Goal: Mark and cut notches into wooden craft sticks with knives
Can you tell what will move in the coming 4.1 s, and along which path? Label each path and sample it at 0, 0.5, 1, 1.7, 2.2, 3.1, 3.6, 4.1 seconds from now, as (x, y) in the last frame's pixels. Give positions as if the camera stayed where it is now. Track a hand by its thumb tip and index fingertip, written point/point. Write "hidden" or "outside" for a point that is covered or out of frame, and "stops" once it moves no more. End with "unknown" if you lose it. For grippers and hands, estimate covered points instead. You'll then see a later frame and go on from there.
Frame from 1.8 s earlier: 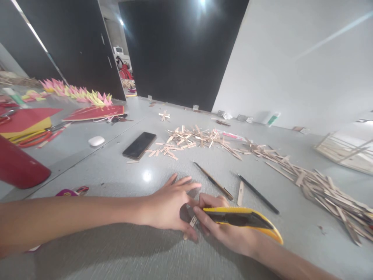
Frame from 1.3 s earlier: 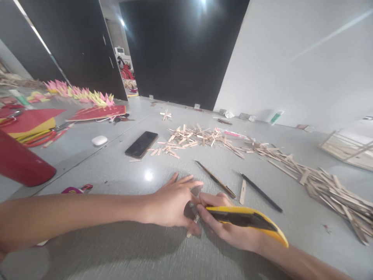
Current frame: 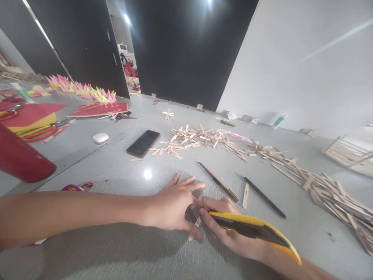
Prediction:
large yellow utility knife: (252, 228) (262, 217) (258, 209) (251, 213) (247, 215) (244, 211) (246, 214) (246, 221)
marked wooden craft stick: (198, 223) (196, 211) (188, 216) (198, 216) (197, 218) stops
left hand: (207, 249)/(206, 220) (210, 232)/(204, 202) (180, 201)/(175, 210) (199, 233)/(208, 203) (200, 233)/(208, 202) (205, 245)/(206, 210) stops
right hand: (201, 209)/(211, 225) (208, 195)/(208, 201) (218, 185)/(215, 191) (206, 203)/(217, 219) (202, 209)/(211, 223) (200, 205)/(211, 222) (200, 204)/(209, 220) (198, 209)/(209, 224)

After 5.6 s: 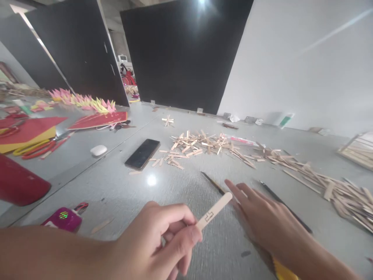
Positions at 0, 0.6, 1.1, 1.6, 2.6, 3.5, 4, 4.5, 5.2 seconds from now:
slim gold craft knife: (218, 187) (227, 195) (237, 186) (240, 195) (259, 200) (258, 222) (219, 233) (216, 236) (237, 195)
marked wooden craft stick: (210, 215) (205, 214) (196, 198) (190, 189) (196, 194) (192, 190) (199, 194) (199, 194) (182, 190)
left hand: (204, 226)/(191, 253) (201, 221)/(190, 244) (195, 206)/(190, 228) (189, 199)/(186, 219) (199, 201)/(194, 217) (195, 200)/(193, 213) (207, 204)/(209, 217) (206, 200)/(206, 217) (190, 201)/(182, 217)
right hand: (247, 201)/(227, 184) (247, 212)/(230, 201) (251, 198)/(240, 198) (237, 198)/(257, 237) (249, 184)/(231, 204) (239, 232)/(217, 206) (223, 267)/(211, 238) (216, 271)/(205, 239) (234, 201)/(237, 218)

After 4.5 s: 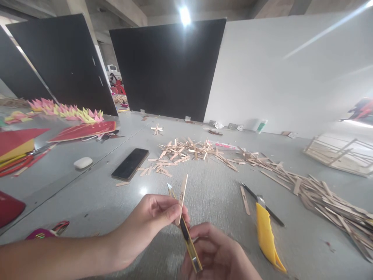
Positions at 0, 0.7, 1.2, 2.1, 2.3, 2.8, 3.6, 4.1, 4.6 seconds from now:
slim gold craft knife: (186, 232) (213, 196) (195, 226) (194, 229) (194, 229) (187, 229) (186, 226) (189, 226) (191, 231)
marked wooden craft stick: (182, 198) (168, 197) (183, 213) (181, 216) stops
left hand: (186, 204)/(188, 220) (175, 207)/(167, 223) (180, 217)/(177, 238) (186, 222)/(181, 244) (186, 221)/(179, 250) (181, 222)/(176, 247) (180, 223)/(177, 248) (182, 223)/(178, 248) (182, 221)/(177, 249)
right hand: (191, 267)/(187, 241) (215, 203)/(218, 219) (206, 243)/(192, 221) (211, 256)/(188, 224) (213, 252)/(191, 229) (216, 263)/(188, 229) (219, 254)/(187, 224) (224, 257)/(187, 223) (220, 259)/(194, 230)

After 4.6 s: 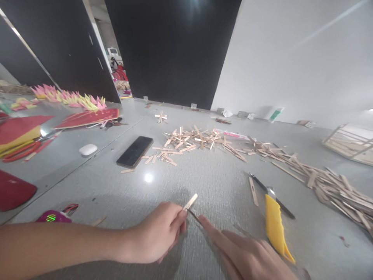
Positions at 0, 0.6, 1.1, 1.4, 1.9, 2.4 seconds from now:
slim gold craft knife: (197, 219) (197, 216) (210, 211) (195, 219) (192, 212) (193, 208)
marked wooden craft stick: (188, 205) (188, 203) (189, 205) (186, 201) (183, 196) (182, 197)
left hand: (188, 209)/(182, 235) (188, 208)/(181, 231) (192, 209)/(181, 229) (186, 206)/(180, 227) stops
right hand: (226, 247)/(200, 219) (216, 232)/(195, 219) (215, 214)/(198, 228) (219, 254)/(197, 223) (225, 242)/(195, 211) (232, 231)/(197, 206)

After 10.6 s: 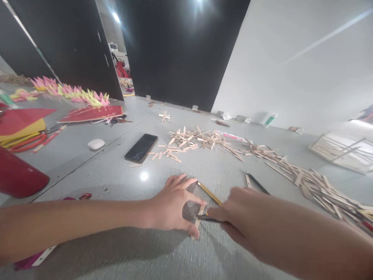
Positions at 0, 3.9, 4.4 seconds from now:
large yellow utility knife: (220, 220) (248, 192) (248, 192)
marked wooden craft stick: (198, 219) (192, 216) (202, 183)
left hand: (205, 249)/(206, 209) (177, 207)/(181, 215) (198, 190)/(194, 210)
right hand: (223, 211)/(212, 226) (223, 199)/(213, 191) (232, 209)/(215, 205)

